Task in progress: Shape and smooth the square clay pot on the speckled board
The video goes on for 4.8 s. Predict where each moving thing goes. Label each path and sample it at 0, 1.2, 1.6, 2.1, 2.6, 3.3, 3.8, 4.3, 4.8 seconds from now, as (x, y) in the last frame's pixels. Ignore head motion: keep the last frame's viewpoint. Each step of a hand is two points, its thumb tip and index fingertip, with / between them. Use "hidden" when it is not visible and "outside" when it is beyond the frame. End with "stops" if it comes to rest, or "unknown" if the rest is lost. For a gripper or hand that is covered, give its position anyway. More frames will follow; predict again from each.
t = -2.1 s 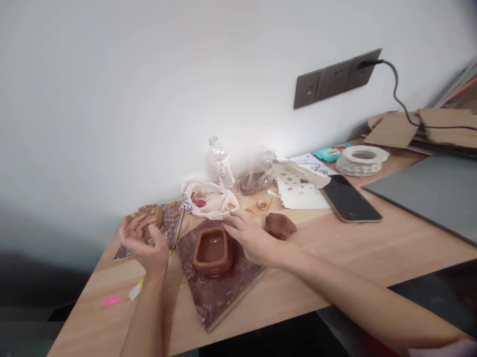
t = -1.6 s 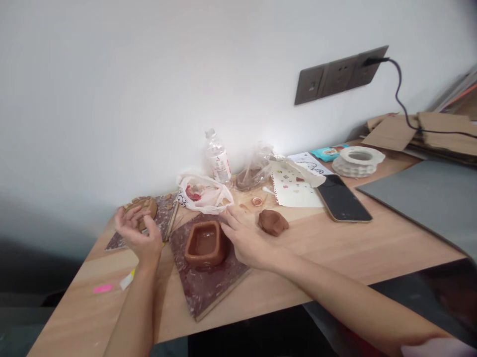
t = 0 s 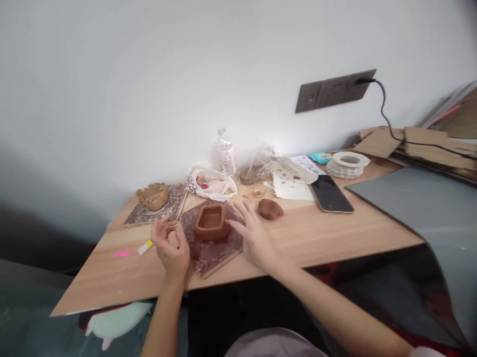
left hand: (180, 229)/(158, 218) (174, 232)/(153, 222) (171, 233)/(148, 224) stops
right hand: (242, 234)/(222, 223) (233, 236)/(208, 239) (242, 242)/(223, 245) (264, 196)/(257, 196) (262, 195)/(252, 193) (241, 233)/(221, 237) (232, 231)/(215, 233) (231, 236)/(212, 235) (224, 237)/(208, 240)

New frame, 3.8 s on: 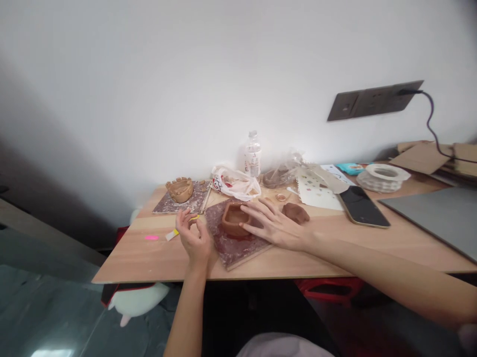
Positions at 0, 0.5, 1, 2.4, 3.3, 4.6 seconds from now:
right hand: (258, 227)/(242, 226) (257, 231)/(239, 228) (250, 231)/(234, 232) (287, 198)/(281, 198) (234, 248)/(252, 225) (230, 246)/(253, 223)

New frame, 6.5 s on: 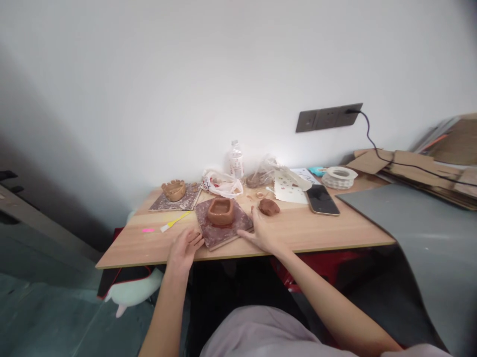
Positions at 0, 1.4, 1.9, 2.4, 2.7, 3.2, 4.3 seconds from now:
left hand: (193, 229)/(191, 227) (202, 209)/(203, 206) (200, 210)/(200, 208) (200, 211)/(196, 207) (201, 211)/(189, 207) (200, 211)/(188, 209) (200, 211)/(184, 211)
right hand: (236, 230)/(249, 205) (227, 216)/(228, 209) (228, 215)/(233, 214) (231, 218)/(235, 215) (229, 220)/(232, 215) (217, 227)/(212, 214) (218, 225)/(212, 208)

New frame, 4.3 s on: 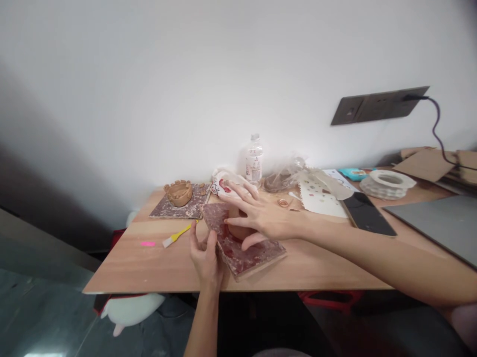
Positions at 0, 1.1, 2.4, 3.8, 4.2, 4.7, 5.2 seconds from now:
right hand: (240, 250)/(229, 223) (236, 254)/(235, 227) (285, 202)/(286, 209) (272, 227)/(258, 216) (287, 200)/(289, 207) (262, 213)/(250, 212) (231, 250)/(232, 231)

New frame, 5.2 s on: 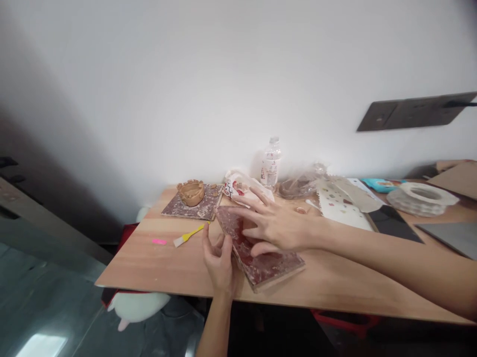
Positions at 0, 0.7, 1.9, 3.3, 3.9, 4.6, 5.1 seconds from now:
speckled square board: (258, 251) (253, 251) (252, 265) (254, 251) (253, 248) (261, 253) (247, 245)
square clay pot: (261, 231) (261, 225) (250, 246) (254, 238) (252, 235) (259, 239) (248, 233)
left hand: (228, 233)/(207, 223) (229, 232)/(205, 224) (225, 241)/(219, 230) (230, 229)/(228, 220) (226, 223)/(219, 216) (240, 280)/(209, 235) (203, 235)/(201, 224)
right hand: (249, 256)/(248, 236) (264, 263)/(251, 250) (299, 206)/(302, 214) (263, 199)/(258, 182) (269, 210)/(271, 191) (272, 206)/(269, 193) (285, 219)/(278, 200)

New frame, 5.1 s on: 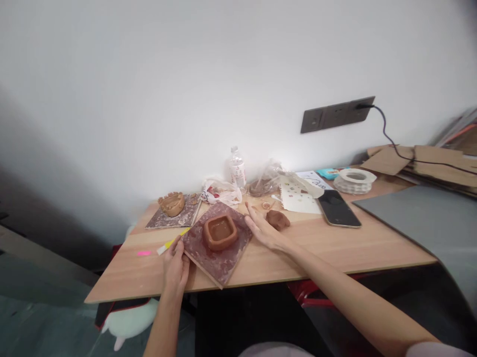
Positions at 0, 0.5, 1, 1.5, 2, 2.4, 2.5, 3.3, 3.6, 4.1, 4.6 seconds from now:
left hand: (182, 242)/(180, 232) (186, 231)/(190, 227) (187, 230)/(189, 228) (186, 233)/(188, 231) (187, 232)/(189, 231) stops
right hand: (244, 217)/(244, 202) (225, 256)/(235, 231) (231, 252)/(234, 232) (238, 230)/(228, 233) (225, 240)/(218, 238) (245, 235)/(223, 243) (249, 229)/(226, 244) (246, 230)/(223, 244) (242, 237)/(220, 251) (234, 243)/(214, 253) (229, 253)/(212, 253)

